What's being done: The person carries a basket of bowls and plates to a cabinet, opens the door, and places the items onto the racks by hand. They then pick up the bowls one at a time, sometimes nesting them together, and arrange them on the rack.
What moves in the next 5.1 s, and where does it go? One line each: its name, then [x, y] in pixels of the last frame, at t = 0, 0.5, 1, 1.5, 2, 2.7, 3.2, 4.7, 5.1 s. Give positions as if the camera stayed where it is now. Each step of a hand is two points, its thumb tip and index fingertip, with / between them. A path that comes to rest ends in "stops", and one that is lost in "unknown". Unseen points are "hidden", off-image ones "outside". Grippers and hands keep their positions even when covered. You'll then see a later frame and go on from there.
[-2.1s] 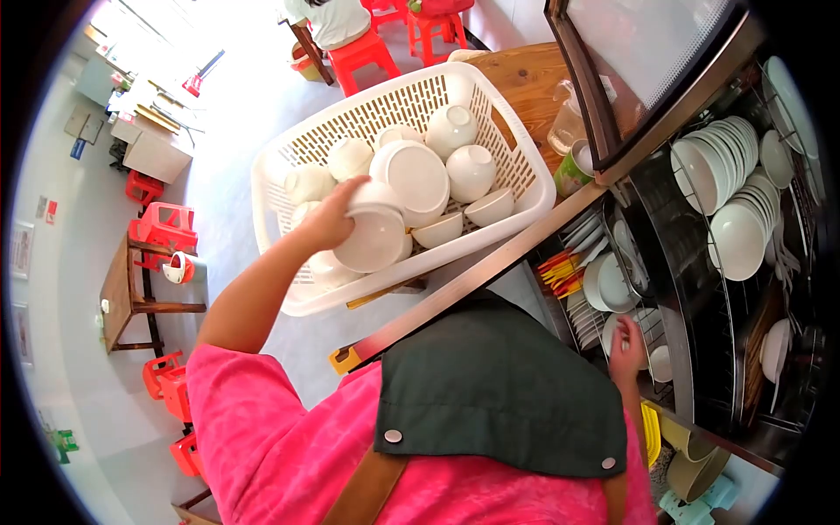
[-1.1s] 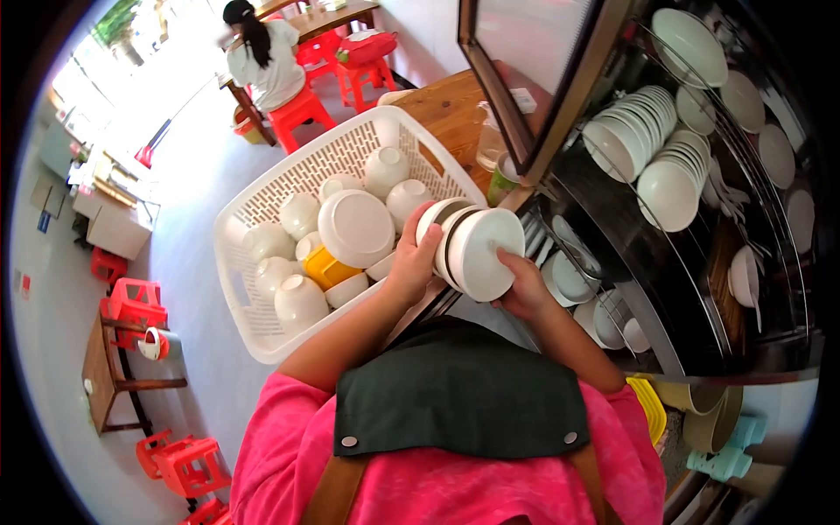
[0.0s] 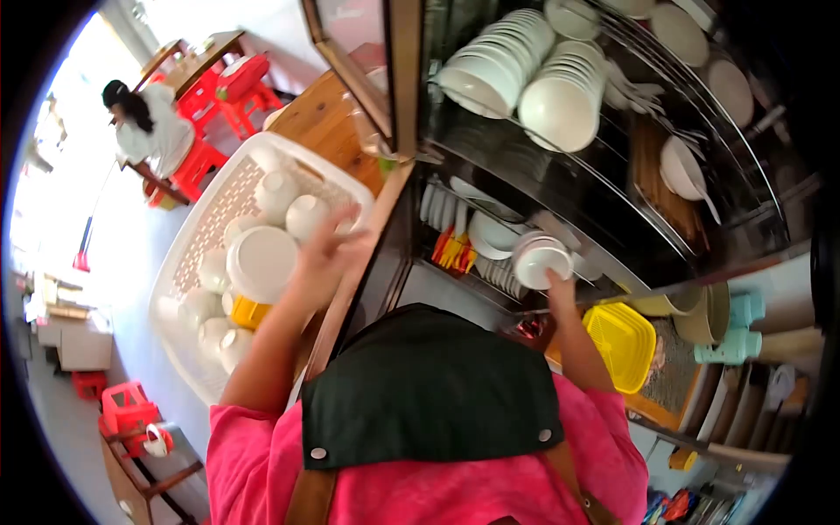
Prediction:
stack of small white bowls: [542, 261] [547, 251] [558, 255] [554, 255] [554, 255] [554, 255] [554, 255] hidden hidden
white plate: [262, 264] [262, 264] [266, 263] [360, 215] [485, 256] [490, 237] stops
yellow plastic container: [249, 311] [249, 311] [249, 311] [249, 311] [249, 311] [264, 299] [298, 278] hidden hidden
stack of white bowls: [239, 352] [239, 352] [239, 352] [239, 352] [239, 352] hidden hidden [244, 353] [245, 261]
white ceramic bowl: [237, 347] [237, 347] [237, 347] [237, 347] [237, 347] hidden hidden [235, 347] [264, 295]
left hand: [359, 253]/[353, 214] [209, 307]/[209, 303] [244, 272]/[238, 276] [326, 271]/[329, 257] [331, 297]/[323, 266] [259, 305]/[241, 283] [285, 289]/[271, 244] [221, 340]/[230, 340] [266, 315]/[257, 258]
right hand: [546, 270]/[547, 268] [554, 257]/[558, 253] [572, 243]/[581, 240] [511, 272]/[511, 260] [499, 280]/[496, 278] [436, 267]/[434, 262] [370, 294]/[357, 248] [556, 252]/[556, 255] [354, 231]/[327, 250]

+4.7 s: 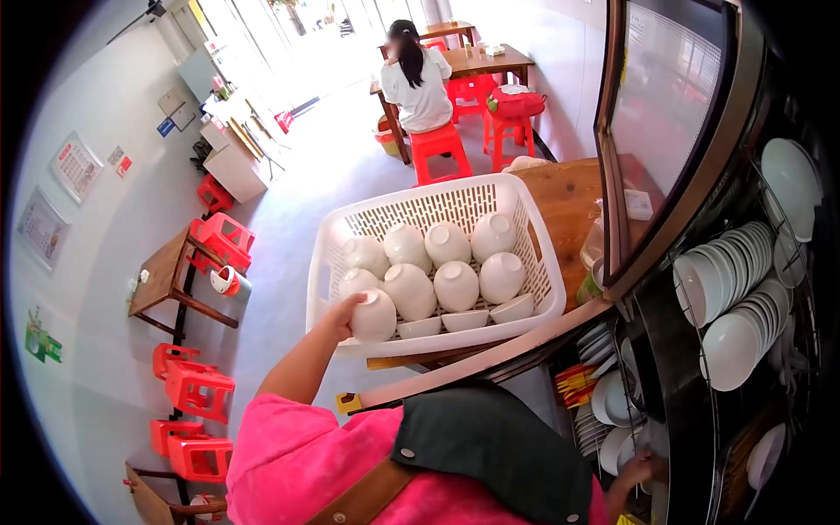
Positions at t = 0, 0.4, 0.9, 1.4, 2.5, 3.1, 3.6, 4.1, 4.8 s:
stack of white bowls: [374, 320] [455, 285] [525, 333] [575, 347] [730, 356] [718, 365] [724, 353] stops
white ceramic bowl: [371, 310] [447, 319] [490, 328] [519, 338] [585, 353] [595, 347] [585, 354] [673, 378] [726, 358]
left hand: [367, 296]/[372, 301] [434, 329]/[468, 291] [486, 352]/[495, 287] [494, 338]/[525, 301] [559, 318]/[583, 328] [580, 332]/[602, 309] [570, 338]/[596, 322] [562, 379]/[593, 312] [413, 306]/[411, 265]
right hand: [641, 451]/[639, 452] [545, 333]/[512, 323] [530, 335]/[519, 324] [592, 351]/[560, 331] [745, 364]/[781, 349] [710, 405]/[735, 363] [729, 378]/[761, 344] [674, 401]/[702, 380] [739, 372]/[771, 347]

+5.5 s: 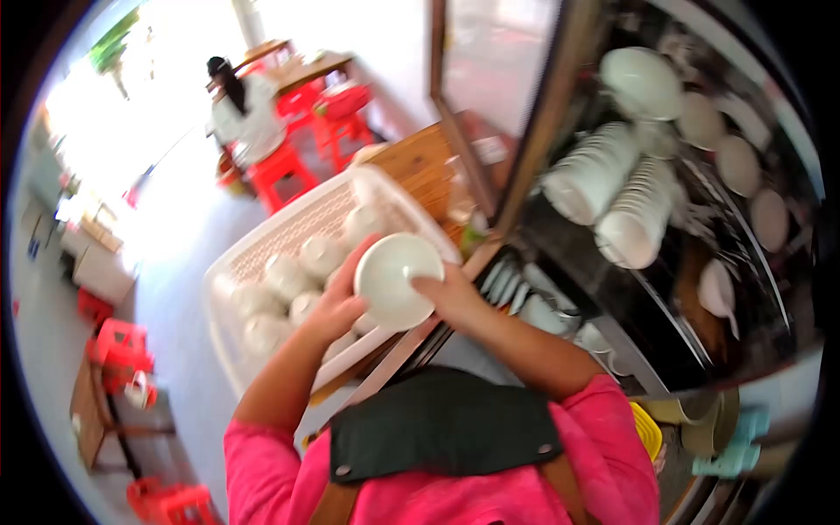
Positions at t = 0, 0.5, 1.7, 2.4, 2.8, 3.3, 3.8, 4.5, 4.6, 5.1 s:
white ceramic bowl: [399, 281] [652, 79] [640, 85] stops
pair of nested white bowls: [318, 318] [317, 317] [303, 300] [419, 296] [605, 300] [713, 143] [741, 154] hidden hidden hidden
small white bowl: hidden hidden hidden hidden hidden hidden [314, 317] [482, 313] [487, 319] [610, 372]
white ceramic bowl: [287, 380] [287, 380] [287, 380] hidden hidden [339, 340] [308, 320] [490, 304] [503, 314] [531, 322]
left hand: [364, 300]/[375, 240] [299, 297]/[299, 309] [321, 320]/[295, 289] [408, 357]/[365, 271] [376, 301]/[356, 261] [337, 360]/[330, 348] [317, 349]/[312, 335] [443, 298]/[472, 277] [469, 295]/[485, 294] [495, 305]/[507, 307]
right hand: [412, 278]/[404, 260] [689, 91]/[679, 44] [440, 307]/[431, 296] [463, 279]/[423, 286] [622, 295]/[629, 257] [740, 131]/[730, 97] [730, 125]/[731, 108] [489, 323]/[481, 316] [507, 322]/[501, 307] [619, 375]/[622, 374]

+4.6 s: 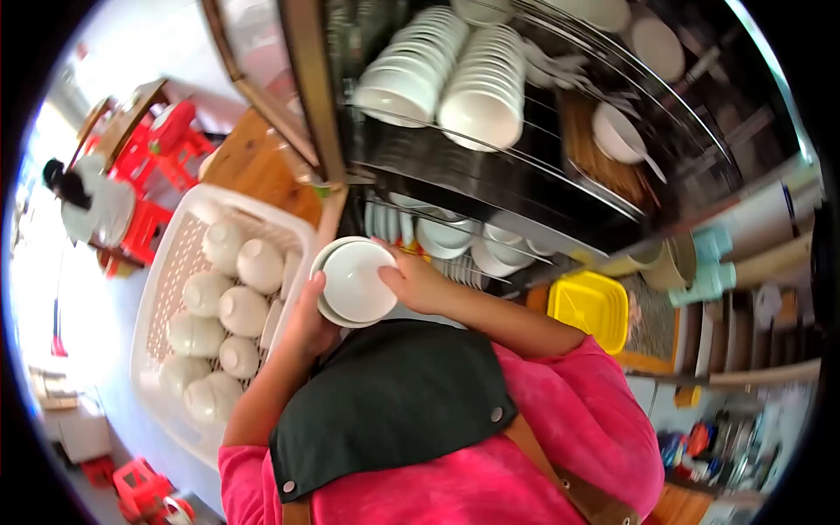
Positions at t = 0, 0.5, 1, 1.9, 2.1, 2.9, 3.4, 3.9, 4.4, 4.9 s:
small white bowl: [360, 281] [537, 256] [532, 249] hidden hidden hidden hidden hidden hidden hidden
white ceramic bowl: [349, 283] [388, 279] [387, 282] [511, 232] [508, 240] [501, 233] stops
small white bowl: hidden hidden hidden hidden hidden [241, 322] [389, 231] [538, 250] stops
white ceramic bowl: hidden hidden hidden [274, 325] [270, 331] [234, 325] [262, 299] [272, 294] [333, 301] [377, 247]
left hand: [320, 272]/[346, 255] [357, 264]/[378, 254] [371, 288]/[374, 248] [270, 334]/[282, 337] [263, 349]/[270, 348] [236, 342]/[223, 322] [228, 302]/[238, 290] [230, 292]/[245, 284] [308, 301]/[304, 282] [291, 276]/[283, 272]
right hand: [382, 272]/[371, 258] [547, 256]/[549, 252] [537, 257]/[547, 252] [530, 242]/[542, 234] [526, 226]/[543, 214] [303, 299]/[296, 280] [392, 236]/[389, 217] [552, 254]/[552, 248] [496, 278]/[497, 258] [398, 246]/[388, 248]

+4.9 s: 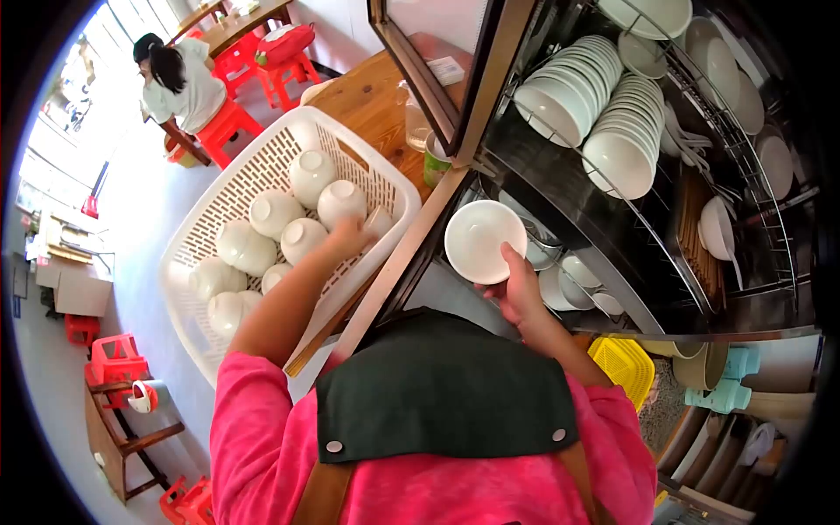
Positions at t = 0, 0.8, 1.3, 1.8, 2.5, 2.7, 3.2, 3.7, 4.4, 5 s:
white ceramic bowl: [486, 241] [441, 249] [442, 233] [488, 219] [480, 219] [484, 226] [489, 227] [497, 225] [491, 218] [500, 216]
white ceramic bowl: [377, 224] [433, 234] [449, 244] [504, 235] [489, 231] [495, 243] [501, 246] [508, 246] [502, 240] [512, 242]
left hand: [374, 232]/[365, 224] [407, 282]/[421, 255] [419, 260]/[408, 203] [468, 259]/[477, 206] [449, 239]/[445, 181] [452, 243]/[455, 186] [456, 247]/[464, 189] [464, 248]/[474, 189] [459, 242]/[470, 186] [469, 243]/[492, 192]
right hand: [503, 249]/[489, 246] [470, 237]/[446, 235] [491, 238]/[491, 206] [497, 227]/[513, 207] [508, 252]/[534, 217] [479, 293]/[484, 236] [485, 290]/[481, 241] [488, 288]/[489, 234] [494, 284]/[500, 246] [499, 275]/[506, 238]

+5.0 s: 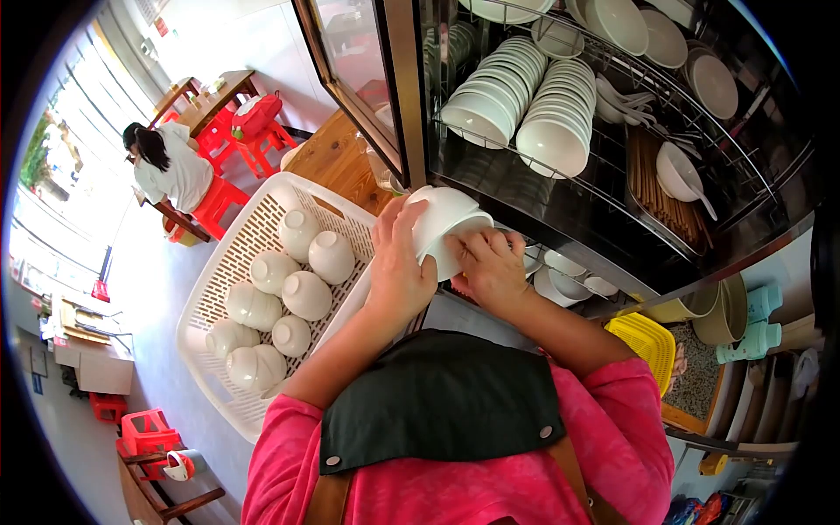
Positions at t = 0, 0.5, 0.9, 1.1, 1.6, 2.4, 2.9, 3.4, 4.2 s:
white ceramic bowl: [441, 224] [432, 222] [455, 213] [476, 196] [482, 185] [670, 25] [631, 11] [610, 16] outside
white ceramic bowl: [455, 243] [442, 237] [468, 230] [496, 211] [486, 202] [676, 38] [631, 18] [609, 20] outside
white ceramic bowl: [306, 295] [306, 295] [306, 295] [306, 295] [306, 295] [306, 295] [306, 295] [308, 298] [320, 276]
left hand: [419, 253]/[420, 205] [406, 247]/[402, 199] [422, 239]/[412, 184] [440, 232]/[443, 184] [449, 197]/[436, 134] [320, 264]/[311, 204] [285, 309]/[279, 307] [300, 283]/[307, 295] [319, 307]/[317, 267]
right hand: [462, 278]/[453, 242] [465, 293]/[467, 279] [489, 250]/[483, 219] [485, 212]/[482, 203] [508, 212]/[509, 166] [706, 45]/[707, 27] [636, 2]/outside [644, 5]/outside [345, 243]/[329, 272]

